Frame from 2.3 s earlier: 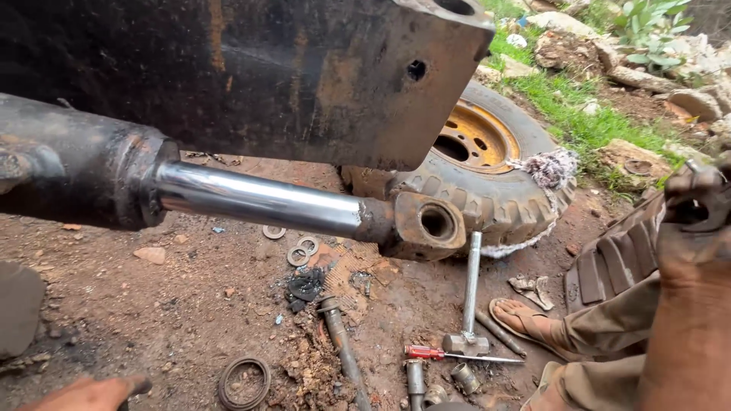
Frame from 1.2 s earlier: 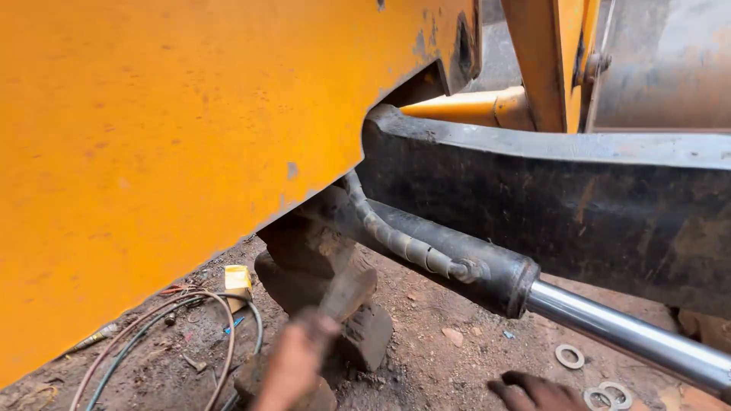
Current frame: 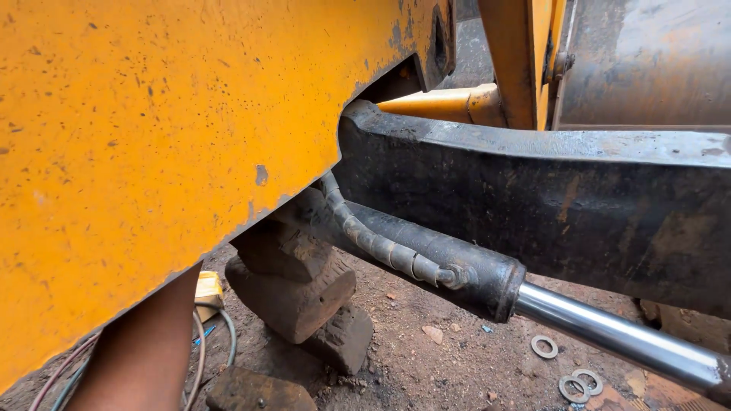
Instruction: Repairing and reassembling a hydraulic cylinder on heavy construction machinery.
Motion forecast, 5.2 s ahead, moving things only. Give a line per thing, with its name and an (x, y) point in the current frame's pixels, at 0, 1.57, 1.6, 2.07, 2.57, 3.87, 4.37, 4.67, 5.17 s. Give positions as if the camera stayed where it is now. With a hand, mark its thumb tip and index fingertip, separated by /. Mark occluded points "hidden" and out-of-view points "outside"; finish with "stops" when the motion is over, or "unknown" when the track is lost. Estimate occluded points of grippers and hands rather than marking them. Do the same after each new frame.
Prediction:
hydraulic cylinder with chrome rod: (498, 288) (498, 288) (498, 288) (498, 288) (498, 288) (464, 258) (485, 260) (507, 276) (475, 258)
left hand: (245, 214)/(240, 211) (264, 202)/(268, 195) (263, 201)/(266, 193) (264, 202)/(262, 197) (264, 195)/(260, 191) (267, 193)/(252, 171) (274, 198)/(251, 187) (277, 218)/(256, 210) (251, 254)/(237, 254)

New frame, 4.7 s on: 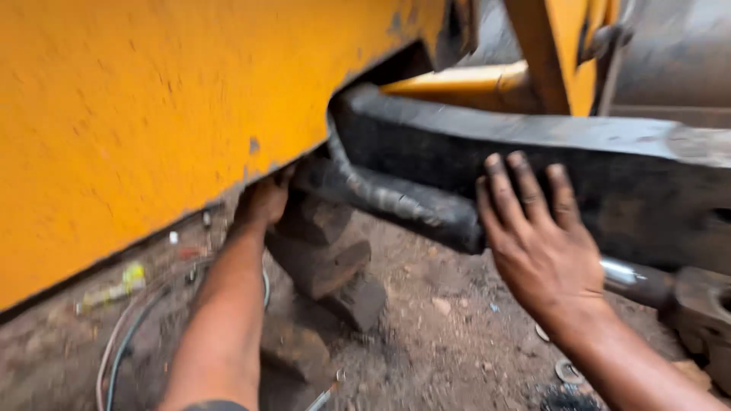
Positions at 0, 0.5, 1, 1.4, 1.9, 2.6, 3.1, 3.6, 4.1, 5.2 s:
hydraulic cylinder with chrome rod: (466, 225) (444, 210) (440, 237) (432, 247) (423, 243) (432, 232) (416, 237) (416, 236) (420, 238) (433, 241)
left hand: (289, 175)/(274, 169) (259, 197)/(251, 199) (104, 365)/(101, 366) (234, 220)/(208, 237) (249, 192)/(237, 170) (249, 172)/(243, 158) (275, 162)/(245, 147) (268, 152)/(260, 144) (264, 159)/(246, 147) (251, 182)/(231, 164)
right hand: (509, 230)/(483, 174) (512, 235)/(517, 228) (506, 264)/(515, 253) (517, 282)/(524, 272) (495, 281)/(459, 234) (500, 278)/(475, 225) (482, 274)/(459, 228) (483, 274)/(465, 229) (484, 286)/(470, 234) (502, 288)/(474, 236)

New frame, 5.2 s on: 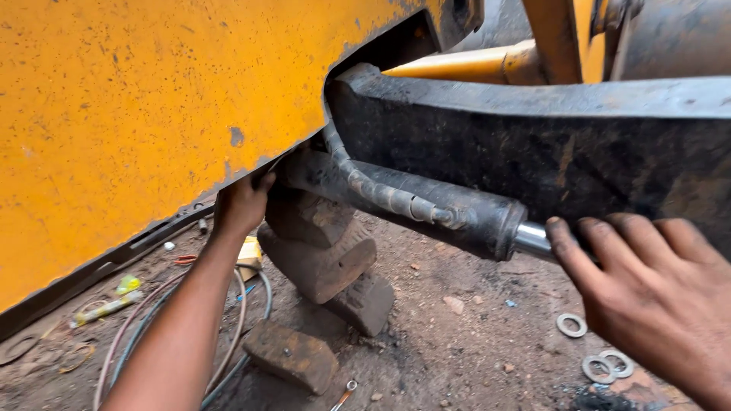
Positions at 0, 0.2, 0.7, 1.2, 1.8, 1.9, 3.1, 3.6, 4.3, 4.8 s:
hydraulic cylinder with chrome rod: (500, 228) (503, 225) (509, 224) (515, 225) (520, 229) (520, 229) (518, 230) (518, 233) (522, 236) (526, 236)
rusty open-ended wrench: hidden hidden (307, 154) (322, 160) (333, 164) (331, 163) (343, 222) (374, 389) stops
left hand: (272, 175)/(249, 155) (269, 162)/(253, 149) (282, 164)/(282, 151) (278, 172)/(276, 167) (281, 172)/(278, 163) (276, 172)/(274, 162) (307, 205)/(306, 215) (325, 160)/(309, 155) (317, 138)/(295, 126) (328, 137)/(298, 126)
right hand: (593, 279)/(555, 220) (598, 263)/(561, 226) (607, 269)/(564, 223) (608, 270)/(581, 227) (607, 275)/(583, 234) (607, 276)/(583, 234) (610, 275)/(582, 233) (595, 275)/(581, 240) (632, 277)/(606, 254) (626, 267)/(603, 252)

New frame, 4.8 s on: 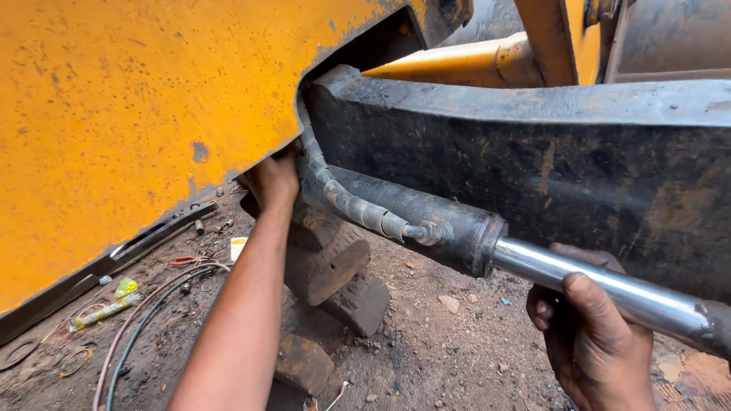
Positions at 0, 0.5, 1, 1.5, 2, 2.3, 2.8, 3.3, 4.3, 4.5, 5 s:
hydraulic cylinder with chrome rod: (482, 243) (481, 245) (483, 242) (482, 242) (481, 240) (486, 240) (489, 240) (493, 248) (499, 248) (503, 246) (498, 252)
left hand: (295, 145)/(265, 135) (289, 146)/(258, 137) (297, 146)/(266, 134) (291, 145)/(262, 137) (285, 141)/(267, 131) (280, 152)/(261, 141) (279, 144)/(264, 130) (296, 147)/(287, 130) (300, 149)/(289, 135) (300, 149)/(277, 142) (303, 151)/(280, 130)
right hand: (576, 274)/(558, 257) (574, 268)/(559, 257) (572, 265)/(559, 254) (566, 262)/(554, 253) (563, 260)/(553, 251) (566, 259)/(559, 253) (567, 268)/(563, 252) (565, 271)/(567, 260) (575, 273)/(573, 259) (576, 272)/(579, 259) (569, 278)/(570, 267)

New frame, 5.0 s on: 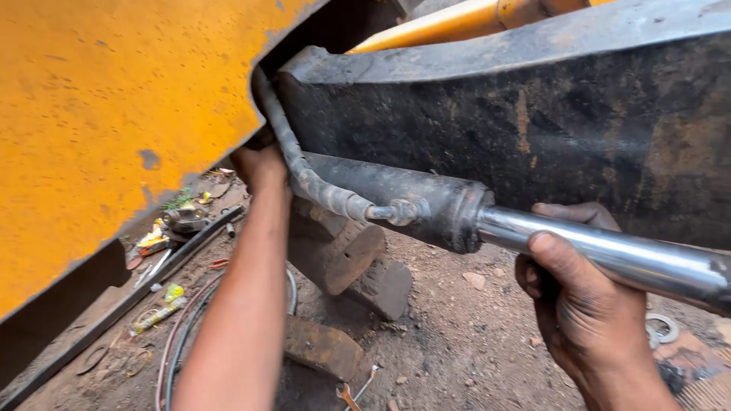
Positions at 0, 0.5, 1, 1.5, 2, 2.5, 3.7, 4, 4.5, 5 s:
left hand: (281, 143)/(257, 127) (275, 148)/(244, 132) (268, 143)/(234, 138) (262, 143)/(244, 150) (258, 151)/(247, 139) (271, 143)/(247, 134) (272, 143)/(239, 135) (271, 144)/(257, 129) (272, 145)/(246, 134) (273, 142)/(239, 138)
right hand: (538, 234)/(544, 222) (534, 232)/(537, 219) (537, 231)/(538, 219) (531, 234)/(535, 218) (535, 231)/(541, 218) (535, 225)/(544, 216) (520, 225)/(530, 213) stops

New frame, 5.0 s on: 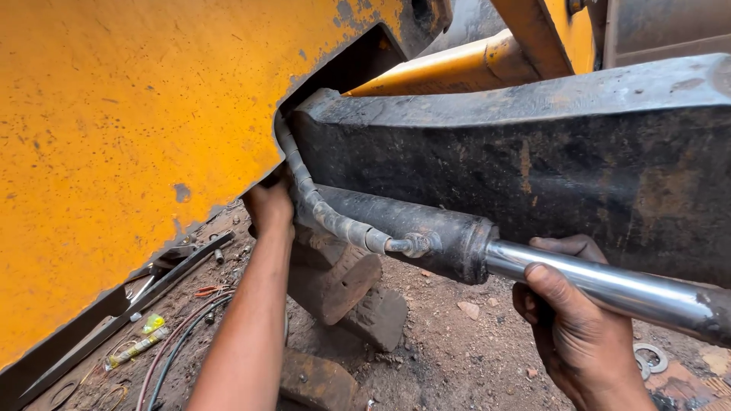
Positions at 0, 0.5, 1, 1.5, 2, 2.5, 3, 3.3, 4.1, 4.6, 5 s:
hydraulic cylinder with chrome rod: (473, 250) (473, 251) (476, 251) (492, 244) (491, 244) (479, 247) (478, 249) (481, 250) (481, 246) (509, 221) (521, 219)
left hand: (285, 172)/(252, 166) (280, 176)/(253, 170) (288, 171)/(259, 165) (288, 174)/(260, 174) (294, 172)/(265, 167) (286, 165)/(256, 161) (284, 175)/(259, 164) (288, 167)/(259, 162) (275, 208)/(263, 199) outside outside
right hand: (533, 264)/(538, 253) (533, 265)/(536, 254) (533, 264)/(538, 256) (541, 258)/(554, 256) (538, 273)/(546, 263) (534, 262)/(540, 251) (532, 265)/(541, 259) (533, 267)/(540, 256) (529, 262)/(534, 250) (565, 278)/(548, 288) (600, 329)/(603, 330)

